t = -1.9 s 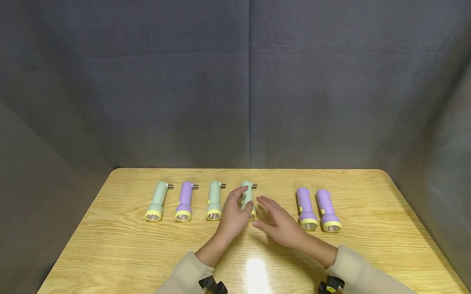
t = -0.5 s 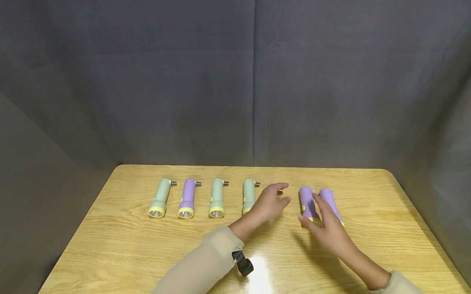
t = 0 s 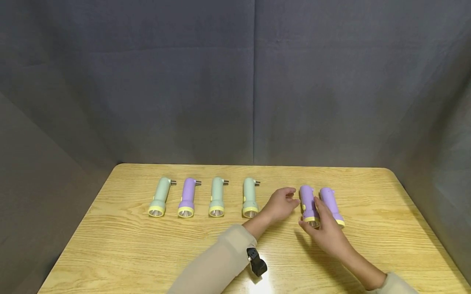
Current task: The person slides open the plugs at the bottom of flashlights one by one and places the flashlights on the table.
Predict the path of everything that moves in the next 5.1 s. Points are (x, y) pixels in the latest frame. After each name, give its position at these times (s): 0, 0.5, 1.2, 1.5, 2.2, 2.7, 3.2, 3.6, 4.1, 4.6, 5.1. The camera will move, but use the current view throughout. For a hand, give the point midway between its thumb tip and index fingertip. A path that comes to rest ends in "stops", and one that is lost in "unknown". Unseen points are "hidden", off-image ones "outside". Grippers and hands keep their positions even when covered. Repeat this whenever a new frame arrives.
purple flashlight: (308, 205) (305, 204) (304, 203) (304, 202) (304, 201) (305, 200) (306, 198) (303, 198) (294, 198) (283, 198) (270, 199)
left hand: (295, 192) (298, 194) (298, 194) (298, 194) (298, 194) (299, 191) (300, 190) (297, 190) (288, 189) (278, 189) (265, 190)
right hand: (305, 204) (302, 207) (302, 204) (302, 204) (302, 203) (303, 201) (304, 202) (301, 203) (293, 203) (283, 203) (271, 203)

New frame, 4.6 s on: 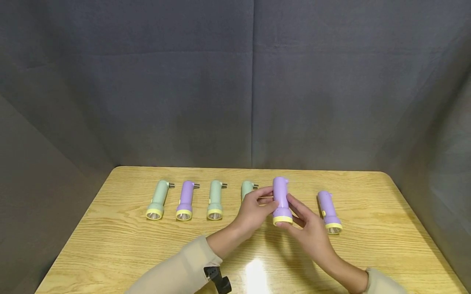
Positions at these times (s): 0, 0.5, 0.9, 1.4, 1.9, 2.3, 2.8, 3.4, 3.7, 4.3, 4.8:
purple flashlight: (281, 201) (268, 201) (262, 202) (259, 203) (262, 204) (263, 207) stops
left hand: (276, 191) (264, 193) (257, 193) (255, 194) (256, 194) (259, 197) (259, 197) (260, 192) stops
right hand: (281, 205) (269, 206) (263, 206) (262, 202) (267, 196) (268, 193) (266, 196) (267, 199) (268, 200) (267, 204) (266, 205)

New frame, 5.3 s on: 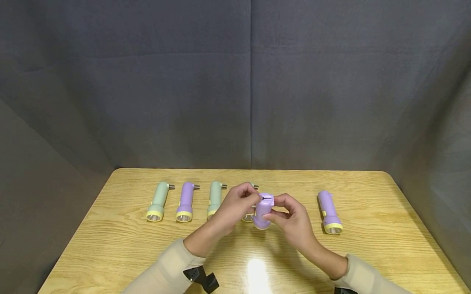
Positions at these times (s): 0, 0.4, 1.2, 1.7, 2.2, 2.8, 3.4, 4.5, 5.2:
purple flashlight: (263, 211) (264, 213) (263, 212) (263, 212) (263, 212) (267, 210) (268, 210) (267, 205) (264, 200)
left hand: (260, 196) (260, 197) (261, 198) (263, 198) (263, 196) (265, 197) (265, 199) (263, 188) (258, 181)
right hand: (265, 207) (266, 209) (264, 209) (264, 208) (265, 208) (270, 208) (269, 205) (273, 199) (268, 210)

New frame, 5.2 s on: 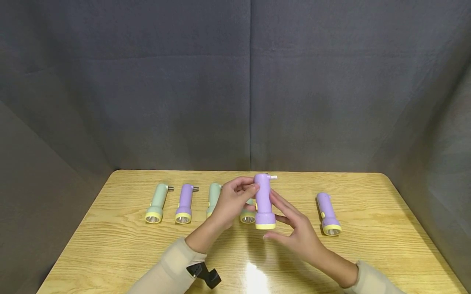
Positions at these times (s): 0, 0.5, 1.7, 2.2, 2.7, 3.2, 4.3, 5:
purple flashlight: (263, 202) (270, 200) (283, 203) stops
left hand: (258, 182) (263, 186) (275, 192) (276, 194) (275, 194) (275, 194) (275, 193) (284, 186)
right hand: (267, 211) (273, 208) (284, 207) (284, 207) (283, 206) (283, 206) (282, 206) (299, 207)

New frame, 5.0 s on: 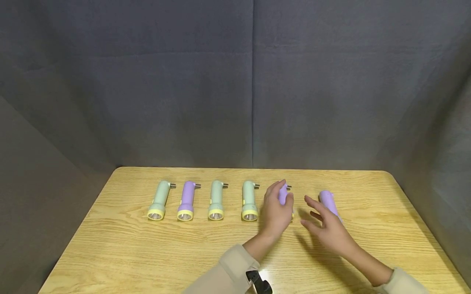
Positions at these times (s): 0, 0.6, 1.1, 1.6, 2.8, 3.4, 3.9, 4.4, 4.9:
purple flashlight: (330, 207) (330, 207) (330, 207) (330, 211) (331, 211) (332, 210) (335, 207) (328, 206) (317, 206)
left hand: (287, 184) (313, 184) (317, 191) (320, 199) (323, 200) (325, 199) (327, 195) (321, 192) (309, 192)
right hand: (301, 205) (329, 205) (336, 209) (332, 211) (328, 211) (329, 211) (331, 208) (325, 207) (313, 208)

